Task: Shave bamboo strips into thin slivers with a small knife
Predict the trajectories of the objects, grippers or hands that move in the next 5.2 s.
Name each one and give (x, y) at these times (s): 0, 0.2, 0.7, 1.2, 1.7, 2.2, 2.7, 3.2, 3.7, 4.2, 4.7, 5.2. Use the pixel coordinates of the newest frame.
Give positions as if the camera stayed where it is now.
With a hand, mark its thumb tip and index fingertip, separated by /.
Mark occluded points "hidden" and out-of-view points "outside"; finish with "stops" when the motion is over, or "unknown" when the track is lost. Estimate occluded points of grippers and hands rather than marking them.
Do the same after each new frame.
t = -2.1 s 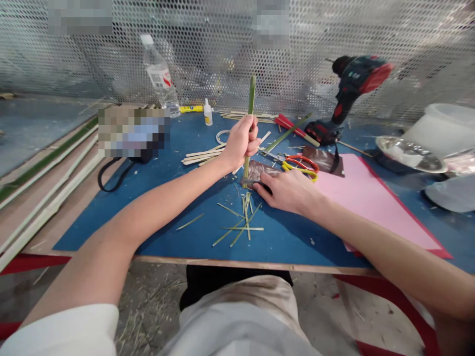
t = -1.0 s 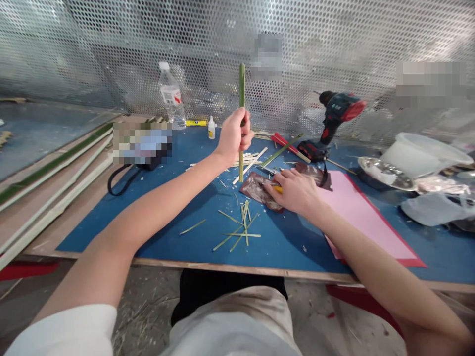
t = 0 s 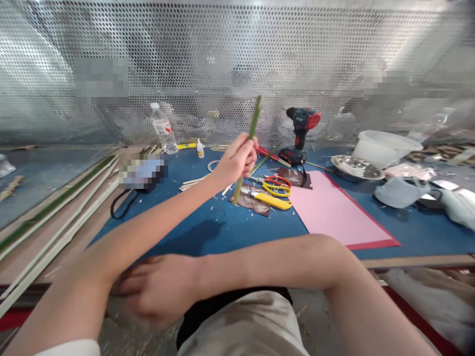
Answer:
green bamboo strip: (247, 150) (219, 161) (242, 186) (223, 166) (235, 167) (237, 167) (239, 167) (234, 166) (238, 166) (242, 165) (245, 167) (238, 165)
yellow utility knife: (270, 200) (270, 200) (268, 198) (267, 195) (265, 193) (268, 166) (258, 175) (250, 197) (252, 180) (256, 188) (257, 191) (253, 198)
left hand: (256, 142)/(256, 150) (227, 158)/(226, 159) (240, 193)/(241, 194) (215, 153)/(215, 153) (237, 144)/(234, 141) (239, 151)/(242, 150) (241, 162)/(248, 163) (238, 159)/(239, 159) (240, 166)/(242, 168) (245, 168)/(245, 170) (248, 171)/(249, 173) (242, 166)/(242, 170)

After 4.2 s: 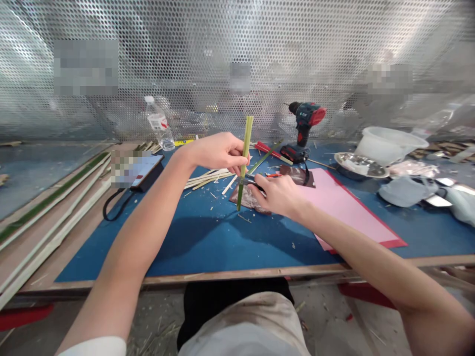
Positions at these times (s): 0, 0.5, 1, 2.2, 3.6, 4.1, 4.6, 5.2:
yellow utility knife: (259, 187) (260, 191) (255, 198) (255, 210) (255, 211) (255, 190) (256, 210) (260, 181)
right hand: (251, 187)/(261, 186) (253, 191)/(260, 191) (250, 197)/(258, 197) (248, 208)/(255, 206) (249, 210)/(256, 208) (250, 189)/(259, 188) (249, 209)/(256, 207) (252, 190)/(261, 189)

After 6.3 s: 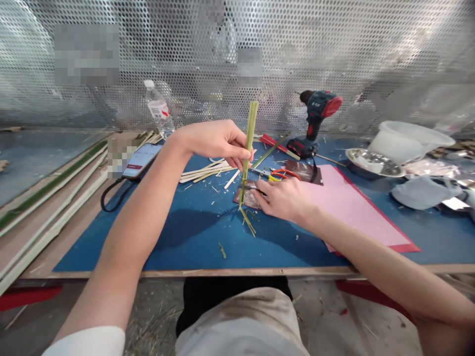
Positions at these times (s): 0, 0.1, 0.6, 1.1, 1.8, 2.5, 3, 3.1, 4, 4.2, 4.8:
yellow utility knife: (259, 191) (257, 206) (261, 187) (259, 206) (259, 193) (257, 203) (266, 176) (266, 179) (267, 186) (265, 189) (262, 193)
right hand: (253, 194)/(262, 192) (251, 202)/(260, 200) (255, 187)/(263, 186) (252, 206)/(260, 204) (254, 193)/(259, 190) (254, 204)/(262, 202) (258, 183)/(268, 184) (258, 178)/(269, 180) (260, 185)/(270, 186) (257, 192)/(266, 192) (254, 193)/(263, 195)

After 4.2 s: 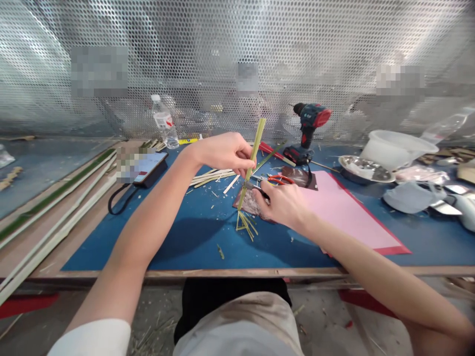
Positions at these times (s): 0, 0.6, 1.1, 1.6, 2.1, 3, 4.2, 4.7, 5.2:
green bamboo strip: (251, 163) (243, 162) (243, 161) (240, 161) (240, 161) (247, 165) (255, 170) (247, 154) (254, 156)
yellow utility knife: (262, 193) (259, 197) (256, 207) (256, 208) (255, 210) (258, 208) (259, 187) (252, 180) (252, 188)
left hand: (254, 168)/(251, 172) (247, 165)/(244, 169) (247, 165)/(244, 169) (244, 163)/(241, 168) (242, 163)/(242, 168) (250, 185)/(248, 188) (236, 182)/(236, 191) (238, 178)/(234, 187) (246, 188)/(233, 194)
right hand: (254, 196)/(263, 196) (252, 196)/(260, 199) (249, 206)/(257, 206) (249, 208)/(257, 206) (249, 208)/(258, 207) (252, 209)/(258, 207) (252, 189)/(255, 185) (249, 184)/(246, 177) (246, 193)/(251, 186)

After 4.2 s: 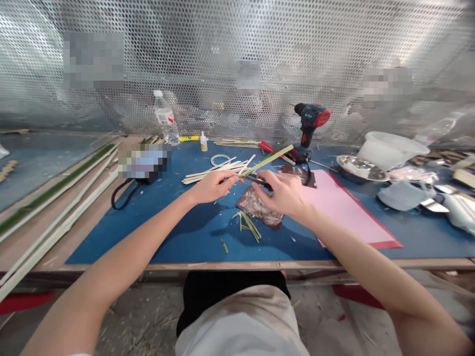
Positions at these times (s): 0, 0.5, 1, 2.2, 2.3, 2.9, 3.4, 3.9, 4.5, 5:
green bamboo strip: (258, 166) (252, 151) (258, 153) (243, 148) (242, 153) (251, 157) (239, 157) (245, 156) (250, 155) (238, 157)
yellow utility knife: (262, 183) (255, 177) (255, 185) (261, 169) (268, 166) (254, 185) (253, 176) (257, 181) (254, 184) (252, 179)
left hand: (240, 178)/(239, 187) (242, 174)/(238, 183) (250, 184)/(237, 190) (248, 172)/(232, 185) (245, 171)/(236, 185) (252, 181)/(239, 188) (252, 178)/(237, 185) (246, 177)/(240, 186) (257, 182)/(238, 192) (251, 174)/(238, 184)
right hand: (256, 185)/(258, 181) (252, 180)/(249, 173) (249, 189)/(254, 182) (257, 172)/(263, 165) (262, 169)/(266, 162) (251, 187)/(248, 176) (254, 176)/(255, 167) (253, 182)/(251, 173) (253, 186)/(248, 177) (250, 180)/(249, 170)

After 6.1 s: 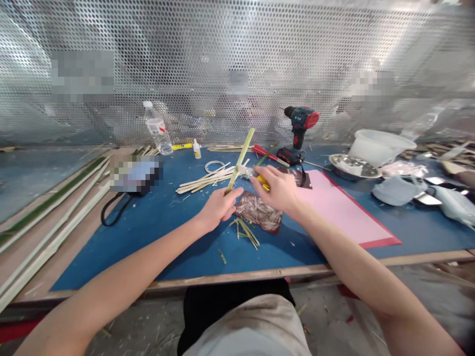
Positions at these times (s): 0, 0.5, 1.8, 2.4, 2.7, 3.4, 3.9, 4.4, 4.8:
green bamboo strip: (237, 167) (242, 177) (250, 170) (249, 171) (255, 176) (217, 160) (211, 162) (211, 168) (212, 167)
yellow utility knife: (260, 180) (265, 173) (285, 159) (277, 167) (267, 174) (260, 184) (246, 201) (246, 207) (251, 191)
left hand: (247, 188)/(229, 198) (250, 196)/(234, 208) (245, 190)/(232, 208) (241, 188)/(238, 200) (240, 196)/(237, 197) (211, 159)/(211, 157) (217, 163)/(219, 161) (210, 162)/(216, 156) (214, 163)/(219, 157)
right hand: (255, 178)/(254, 169) (261, 172)/(261, 166) (279, 157)/(278, 158) (265, 168)/(270, 156) (261, 175)/(259, 169) (256, 185)/(250, 164) (242, 205)/(234, 178) (240, 210)/(233, 202) (245, 191)/(243, 185)

